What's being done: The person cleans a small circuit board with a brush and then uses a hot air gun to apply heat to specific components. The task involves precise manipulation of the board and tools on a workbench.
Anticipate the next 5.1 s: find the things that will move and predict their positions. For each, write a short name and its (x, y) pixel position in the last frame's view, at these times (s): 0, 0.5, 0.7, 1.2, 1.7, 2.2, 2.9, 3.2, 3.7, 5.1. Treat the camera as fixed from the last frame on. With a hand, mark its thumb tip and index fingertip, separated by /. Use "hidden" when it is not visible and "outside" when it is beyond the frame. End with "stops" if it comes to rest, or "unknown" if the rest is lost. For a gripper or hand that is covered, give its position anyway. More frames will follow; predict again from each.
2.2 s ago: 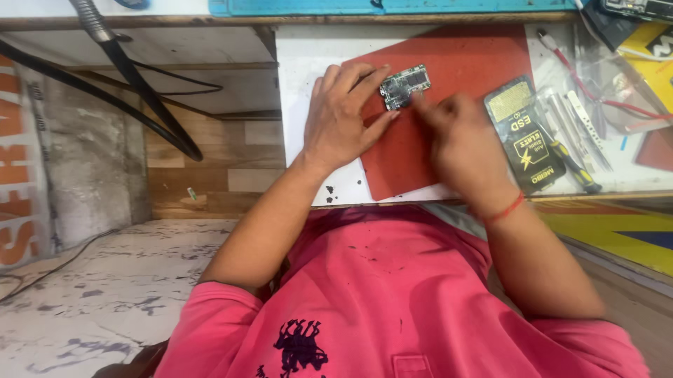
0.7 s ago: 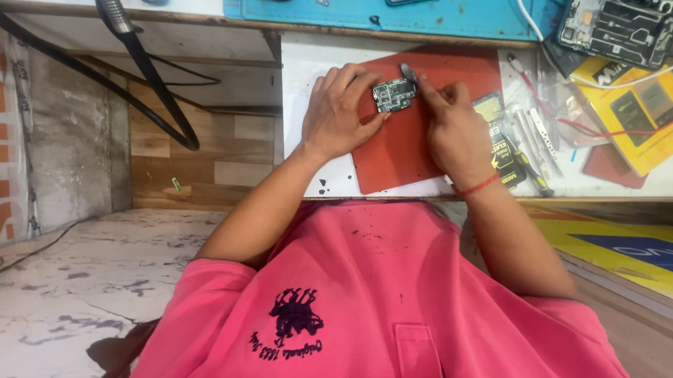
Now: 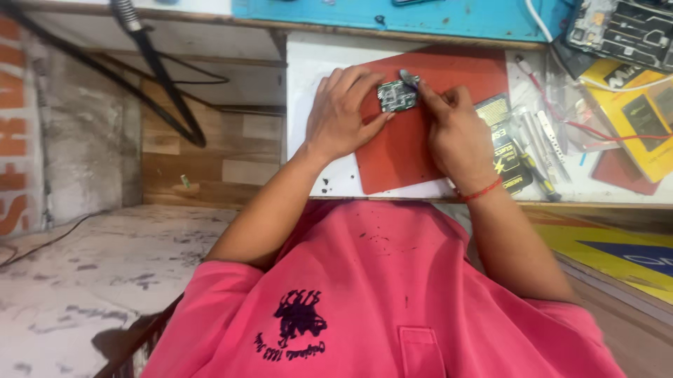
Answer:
small green circuit board: (397, 96) (406, 88) (408, 89) (403, 93) (397, 93) (413, 89) (416, 89) (417, 88) (418, 84) (413, 89)
purple toothbrush: (415, 85) (428, 80) (425, 80) (427, 93) (420, 86) (435, 87) (422, 89) (402, 84) (423, 96) (432, 82)
left hand: (389, 114)/(382, 74) (393, 113)/(391, 72) (394, 115)/(391, 70) (393, 117)/(389, 77) (390, 117)/(385, 75) (398, 115)/(394, 76) (398, 113)/(393, 70) (398, 116)/(391, 67) (403, 114)/(395, 79) (400, 116)/(392, 79)
right hand: (437, 117)/(421, 88) (447, 116)/(432, 83) (444, 116)/(428, 84) (440, 129)/(430, 98) (438, 122)/(425, 88) (450, 136)/(436, 93) (446, 121)/(425, 86) (434, 127)/(414, 87) (445, 134)/(428, 98) (447, 119)/(434, 85)

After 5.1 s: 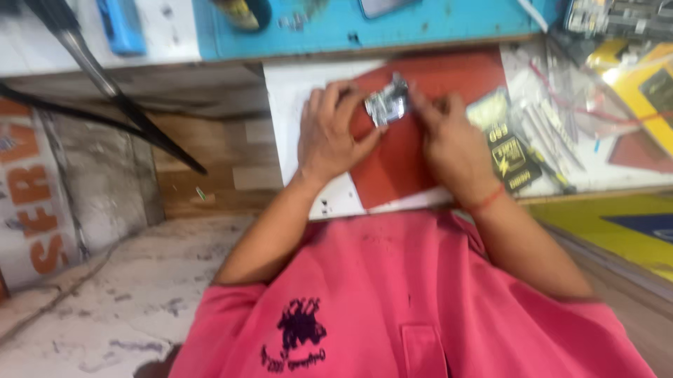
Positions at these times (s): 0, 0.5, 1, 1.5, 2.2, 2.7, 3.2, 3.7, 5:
small green circuit board: (387, 103) (385, 105) (385, 101) (389, 100) (392, 99) (394, 99) (393, 99) (362, 107) (361, 81)
purple toothbrush: (407, 91) (404, 92) (391, 101) (399, 104) (380, 113) (402, 112) (387, 115) (340, 113) (322, 104)
left hand: (380, 129)/(365, 95) (382, 131)/(366, 101) (376, 129)/(362, 95) (380, 129)/(366, 98) (376, 129)/(364, 91) (380, 129)/(367, 95) (377, 127)/(365, 86) (337, 111)/(356, 112) (318, 136)/(316, 109)
right hand: (429, 126)/(410, 94) (431, 131)/(409, 93) (423, 134)/(394, 102) (430, 137)/(404, 104) (427, 132)/(394, 104) (433, 144)/(406, 102) (420, 146)/(394, 113) (361, 119)/(349, 92) (387, 98)/(383, 67)

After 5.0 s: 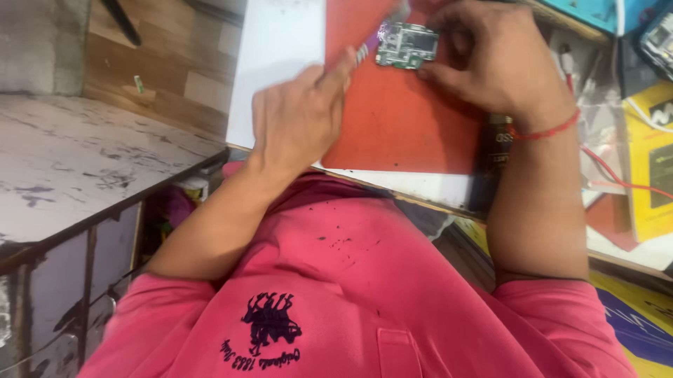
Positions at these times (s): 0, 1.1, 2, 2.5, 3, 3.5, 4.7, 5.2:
small green circuit board: (408, 45) (393, 59) (400, 51) (400, 46) (409, 48) (408, 39) (393, 61) (393, 65)
purple toothbrush: (360, 55) (365, 99) (361, 93) (353, 76) (351, 61) (342, 53) (352, 64) (346, 73)
left hand: (340, 90)/(352, 57) (335, 115)/(357, 88) (327, 116)/(353, 86) (313, 105)/(343, 74) (319, 91)/(342, 64) (314, 89)/(334, 55) (327, 99)/(344, 67) (318, 106)/(340, 73)
right hand: (428, 76)/(439, 38) (424, 73)/(426, 40) (417, 70)/(419, 34) (413, 71)/(419, 30) (417, 75)/(421, 36) (413, 68)/(427, 28) (419, 82)/(434, 57) (419, 85)/(434, 65)

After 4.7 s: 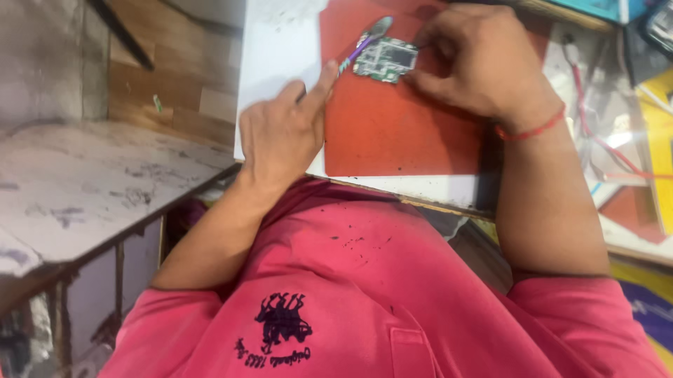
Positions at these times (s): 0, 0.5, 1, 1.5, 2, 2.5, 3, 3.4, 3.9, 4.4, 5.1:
small green circuit board: (386, 59) (386, 63) (392, 57) (404, 57) (415, 68) (411, 60) (415, 59) (415, 59) (413, 58) stops
purple toothbrush: (344, 65) (340, 75) (354, 87) (364, 97) (356, 77) (358, 89) (371, 91) (351, 65) (355, 85) (368, 100) (362, 98)
left hand: (323, 102)/(337, 69) (315, 110)/(333, 75) (323, 115)/(348, 84) (323, 119)/(355, 93) (323, 111)/(348, 82) (327, 116)/(354, 86) (327, 113)/(360, 86) (321, 106)/(346, 71) (322, 114)/(348, 86) (332, 119)/(360, 89) (324, 123)/(354, 95)
right hand: (413, 77)/(426, 51) (414, 80)/(427, 59) (421, 70)/(434, 51) (426, 73)/(431, 43) (419, 92)/(433, 51) (412, 81)/(426, 41) (412, 81)/(426, 40) (412, 80)/(427, 44) (411, 80)/(432, 47) (414, 83)/(429, 44) (406, 85)/(425, 45)

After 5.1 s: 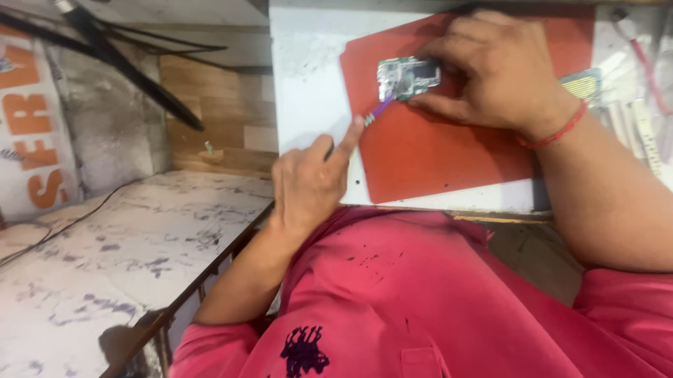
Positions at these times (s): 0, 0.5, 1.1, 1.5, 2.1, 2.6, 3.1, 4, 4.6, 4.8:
small green circuit board: (409, 78) (402, 81) (405, 81) (410, 65) (435, 65) (445, 64) (449, 61) (453, 69) (447, 77) (449, 75)
purple toothbrush: (369, 119) (365, 124) (364, 116) (367, 118) (459, 72) (436, 82) (442, 93) (452, 88) (477, 61) (474, 71)
left hand: (336, 148)/(359, 118) (328, 145)/(355, 116) (328, 149)/(354, 117) (355, 139)/(379, 147) (427, 98)/(415, 48) (425, 90)/(408, 44) (426, 92)/(411, 28) (424, 101)/(408, 63) (432, 107)/(411, 65) (432, 107)/(413, 66)
right hand: (411, 98)/(423, 56) (412, 104)/(428, 59) (410, 104)/(426, 60) (400, 132)/(399, 93) (480, 114)/(450, 65) (482, 114)/(450, 75) (471, 126)/(440, 80) (483, 124)/(455, 76) (496, 116)/(478, 71) (498, 111)/(481, 65)

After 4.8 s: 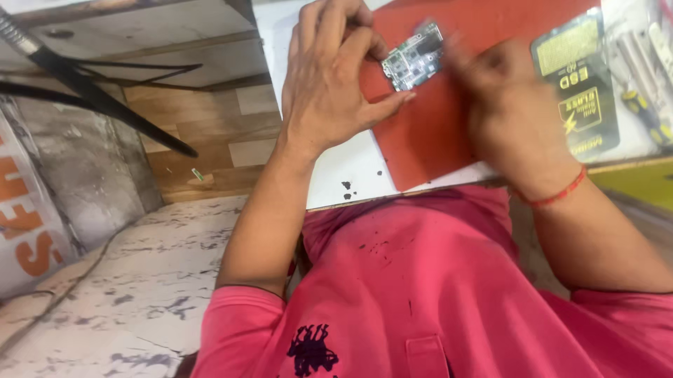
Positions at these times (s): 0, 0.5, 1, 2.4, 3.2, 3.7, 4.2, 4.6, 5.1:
small green circuit board: (413, 57) (408, 59) (407, 54) (398, 53) (410, 49) (407, 53) (404, 55) (408, 47) (404, 52)
purple toothbrush: (442, 46) (435, 30) (413, 67) (432, 43) (424, 55) (415, 67) (436, 52) (402, 71) (396, 79)
left hand: (406, 92)/(376, 55) (402, 88)/(370, 40) (401, 88)/(369, 32) (397, 91)/(373, 49) (395, 89)/(376, 45) (397, 87)/(373, 48) (393, 89)/(372, 51) (392, 86)/(371, 46) (383, 86)/(364, 48)
right hand: (476, 82)/(447, 39) (466, 86)/(429, 51) (459, 103)/(417, 68) (472, 103)/(432, 65) (473, 87)/(438, 53) (466, 89)/(428, 60) (475, 91)/(438, 52) (461, 95)/(418, 61) (449, 90)/(404, 63)

